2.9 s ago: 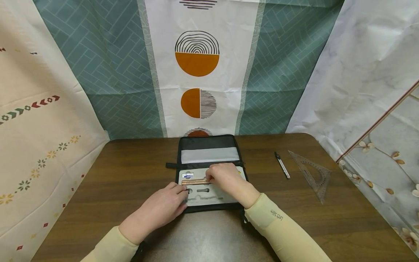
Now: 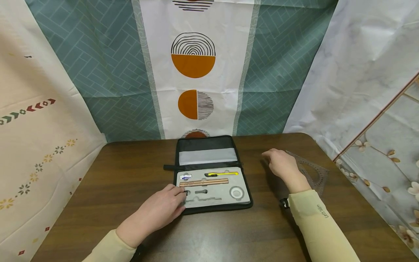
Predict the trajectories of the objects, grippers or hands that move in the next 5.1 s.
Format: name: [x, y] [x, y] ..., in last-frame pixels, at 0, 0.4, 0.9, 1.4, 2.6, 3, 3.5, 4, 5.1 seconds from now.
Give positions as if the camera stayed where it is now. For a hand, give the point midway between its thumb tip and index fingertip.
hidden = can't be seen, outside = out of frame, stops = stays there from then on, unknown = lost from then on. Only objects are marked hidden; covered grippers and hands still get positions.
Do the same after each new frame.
silver and black drawing compass: hidden hidden hidden [271, 167] [269, 168] [269, 163] [266, 159] [261, 155] [235, 163]
right hand: [265, 157] [271, 162] [273, 164] [274, 164] [271, 170] [271, 166] [266, 160] [262, 157] [236, 164]

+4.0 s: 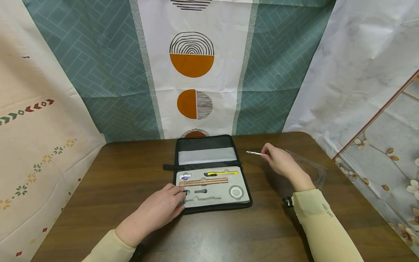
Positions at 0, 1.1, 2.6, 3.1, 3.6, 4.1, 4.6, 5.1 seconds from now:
silver and black drawing compass: [261, 154] [235, 162] [200, 195] [196, 198] [194, 201] stops
right hand: [261, 156] [235, 164] [199, 196] [194, 198] stops

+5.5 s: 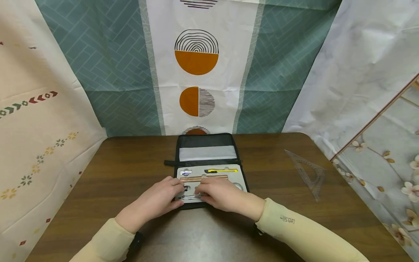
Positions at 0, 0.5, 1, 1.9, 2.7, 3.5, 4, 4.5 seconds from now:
left hand: [181, 200] [180, 200] [180, 201] [181, 201] [182, 192] [176, 154] [175, 147] [173, 147]
right hand: [196, 198] [208, 199] [223, 197] [233, 196] stops

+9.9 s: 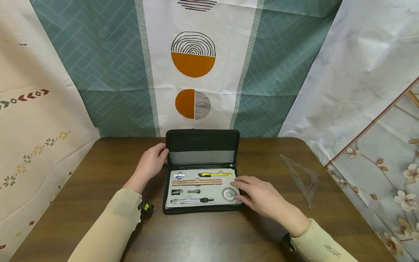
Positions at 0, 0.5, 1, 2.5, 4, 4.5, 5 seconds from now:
clear plastic set square: [302, 177] [302, 177] [301, 171] [303, 179] [299, 182] [301, 187] [298, 184]
right hand: [232, 192] [258, 178] [281, 174] [310, 179] [311, 181] [311, 183] unknown

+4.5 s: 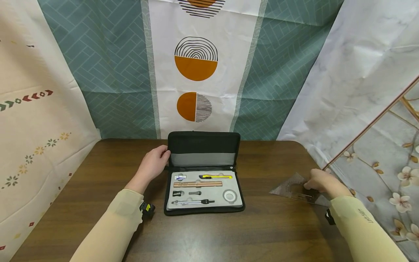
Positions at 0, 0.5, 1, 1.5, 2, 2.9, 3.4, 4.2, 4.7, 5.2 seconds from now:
clear plastic set square: [300, 188] [297, 186] [294, 183] [276, 174] [255, 161] [223, 147] [212, 145] [204, 143] stops

